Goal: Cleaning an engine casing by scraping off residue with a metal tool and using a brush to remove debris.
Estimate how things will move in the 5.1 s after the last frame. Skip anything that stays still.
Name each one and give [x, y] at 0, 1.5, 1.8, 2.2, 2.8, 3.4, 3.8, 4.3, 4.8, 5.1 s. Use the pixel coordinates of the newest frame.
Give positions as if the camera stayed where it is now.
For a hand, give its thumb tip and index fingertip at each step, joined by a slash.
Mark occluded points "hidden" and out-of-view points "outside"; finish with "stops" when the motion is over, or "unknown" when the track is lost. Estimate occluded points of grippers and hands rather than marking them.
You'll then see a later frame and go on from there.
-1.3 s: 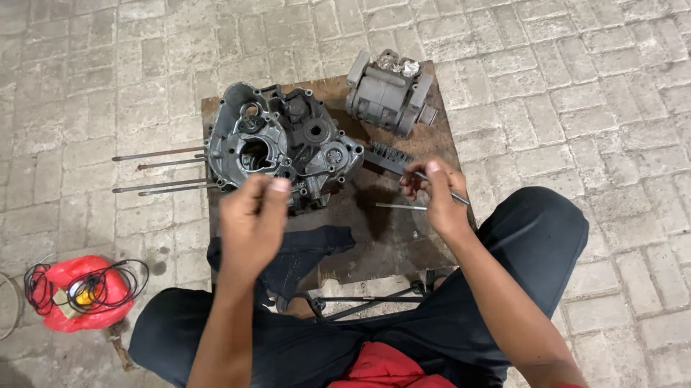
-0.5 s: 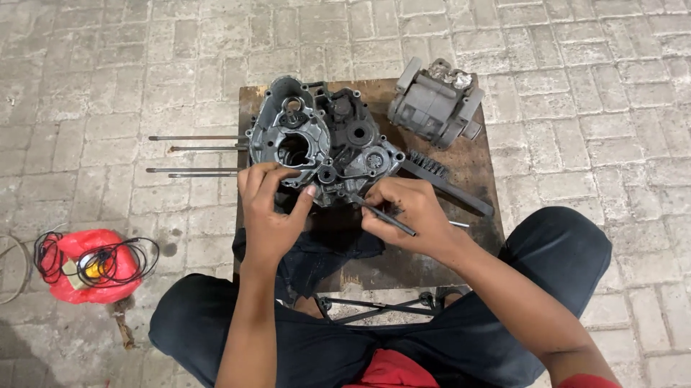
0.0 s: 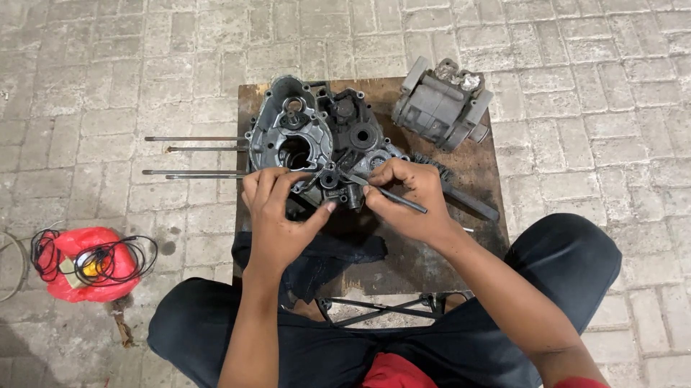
metal scraper tool: [387, 194] [386, 203] [377, 208] [374, 203] [385, 195] [376, 196] [382, 192] [373, 181] [372, 180] [373, 187]
right hand: [365, 184]/[373, 194] [360, 193]/[374, 202] [351, 198]/[365, 204] [352, 198]/[365, 202] [357, 186]/[370, 194] [353, 186]/[364, 198] [356, 183]/[368, 196] [342, 174]/[357, 184] [346, 172]/[363, 183] [343, 183]/[364, 190]

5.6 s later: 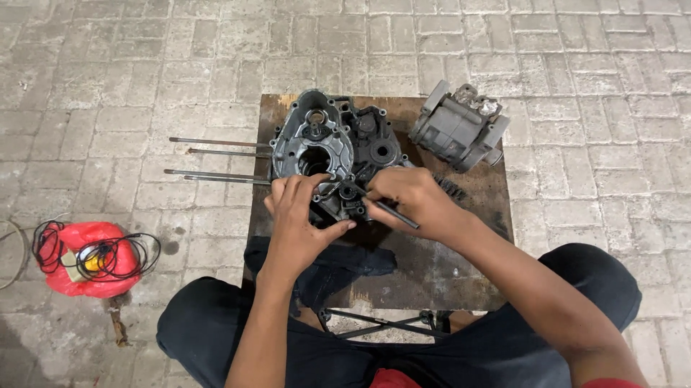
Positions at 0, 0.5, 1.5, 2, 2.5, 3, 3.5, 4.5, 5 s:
metal scraper tool: [388, 208] [390, 214] [395, 206] [397, 216] [398, 217] [397, 222] [393, 213] [395, 222] [390, 220]
right hand: [359, 197]/[375, 207] [361, 206]/[384, 212] [368, 197]/[388, 207] [370, 204]/[386, 213] [372, 200]/[385, 212] [367, 210]/[382, 219] [370, 200]/[380, 211] [368, 206]/[384, 218] [365, 203]/[384, 217]

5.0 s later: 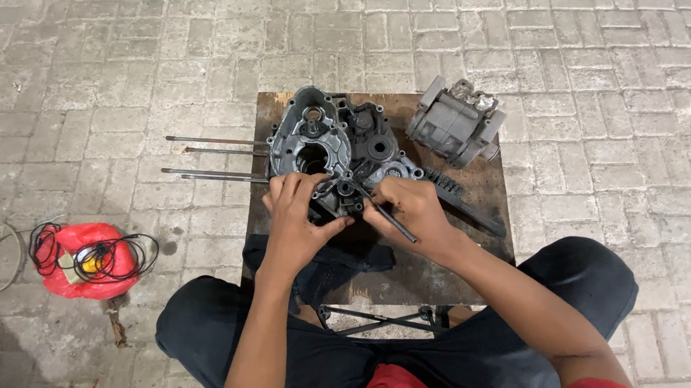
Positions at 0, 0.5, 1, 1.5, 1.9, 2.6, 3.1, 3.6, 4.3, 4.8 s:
metal scraper tool: [388, 216] [396, 231] [393, 228] [390, 231] [388, 236] [397, 234] [404, 217] [424, 214] [417, 210] [432, 210]
left hand: [350, 219]/[329, 182] [347, 219]/[328, 181] [348, 218]/[329, 181] [346, 222]/[330, 181] [343, 223]/[330, 183] [360, 218]/[344, 194] [365, 219]/[346, 194] stops
right hand: [362, 199]/[381, 213] [365, 212]/[386, 223] [364, 215]/[387, 225] [366, 215]/[384, 228] [365, 219]/[380, 229] [374, 223]/[386, 229] [374, 208]/[396, 219] [392, 202]/[417, 215] [383, 206]/[403, 214] [392, 203]/[418, 214]

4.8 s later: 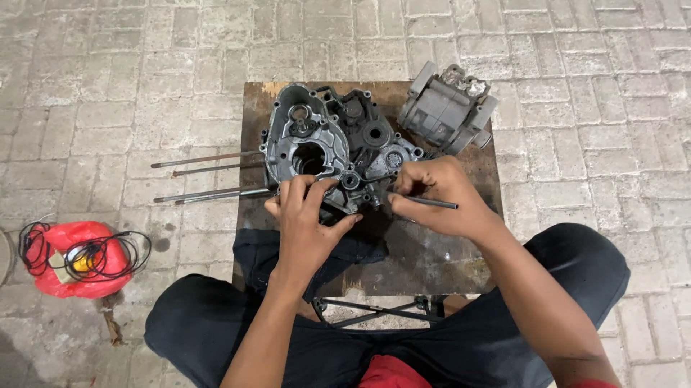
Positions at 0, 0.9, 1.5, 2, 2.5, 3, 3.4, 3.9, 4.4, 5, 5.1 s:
metal scraper tool: [422, 200] [391, 173] [426, 183] [440, 229] [383, 204] [408, 210] [408, 221] [407, 234] [407, 246] [409, 244] [412, 242]
dark wire brush: [453, 192] [453, 192] [453, 192] [453, 192] [464, 192] [498, 209] [494, 227] [494, 187] [502, 200] [488, 189] [487, 188]
left hand: [353, 216]/[337, 186] [354, 216]/[336, 185] [355, 216]/[335, 180] [443, 244]/[443, 223] [404, 190]/[424, 194] [426, 203]/[435, 218] [435, 214]/[426, 230] [429, 217]/[420, 244] [418, 215]/[425, 236] [420, 223]/[432, 243] [423, 222]/[438, 238]
right hand: [382, 194]/[408, 204] [363, 176]/[400, 188] [397, 188]/[417, 202] [451, 207]/[418, 227] [435, 214]/[463, 191] [495, 212]/[495, 215] [464, 219]/[471, 228] [483, 185]/[496, 202] [511, 193]/[491, 217] [487, 182]/[479, 208] [499, 182]/[482, 213]

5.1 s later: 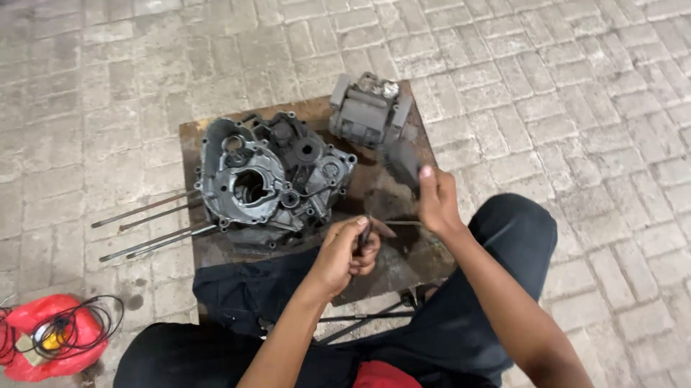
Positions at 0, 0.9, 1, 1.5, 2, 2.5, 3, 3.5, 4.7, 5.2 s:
metal scraper tool: [361, 241] hidden hidden hidden [357, 226] [364, 231] [387, 189] [335, 216] [350, 194] [339, 206]
dark wire brush: [417, 176] [423, 176] [421, 188] [403, 200] [410, 179] [380, 200] stops
engine casing with long studs: [275, 181] [275, 181] [275, 181] [275, 181] [275, 181] [275, 181] [275, 181] [269, 172] stops
left hand: [367, 220]/[384, 232] [366, 226]/[377, 235] [366, 223]/[379, 228] [370, 223]/[382, 237] [360, 228]/[371, 240] [349, 222]/[359, 229] [335, 241]/[345, 247] [260, 197]/[266, 207] [271, 200]/[271, 202] [275, 201]/[274, 202]
right hand: [433, 168]/[426, 199] [419, 162]/[426, 174] [431, 170]/[422, 183] [399, 174]/[394, 193] [400, 175]/[416, 185] [363, 250]/[366, 208] [366, 192]/[367, 183] [314, 213]/[325, 218] [326, 206]/[326, 199] [312, 205]/[321, 208]

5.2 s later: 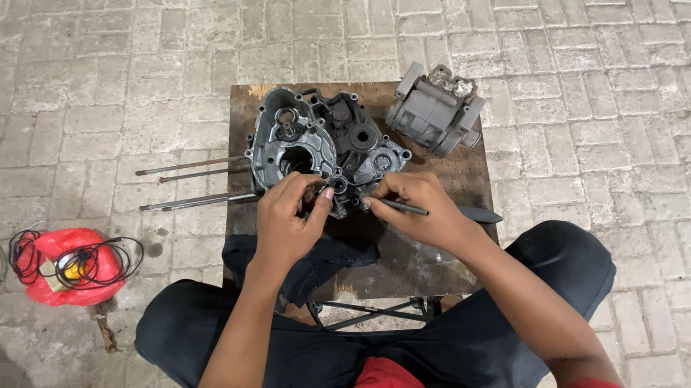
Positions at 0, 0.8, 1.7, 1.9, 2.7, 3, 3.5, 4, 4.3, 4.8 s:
metal scraper tool: [394, 205] [395, 211] [411, 207] [399, 212] [391, 211] [388, 220] [398, 214] [387, 225] [391, 219] [394, 221]
right hand: [366, 198]/[374, 203] [365, 198]/[371, 207] [376, 192]/[384, 206] [370, 199]/[377, 207] [362, 201]/[373, 207] [357, 210]/[366, 216] [368, 200]/[374, 202] [359, 212]/[364, 213] [365, 210]/[371, 209] [366, 207]/[373, 211]

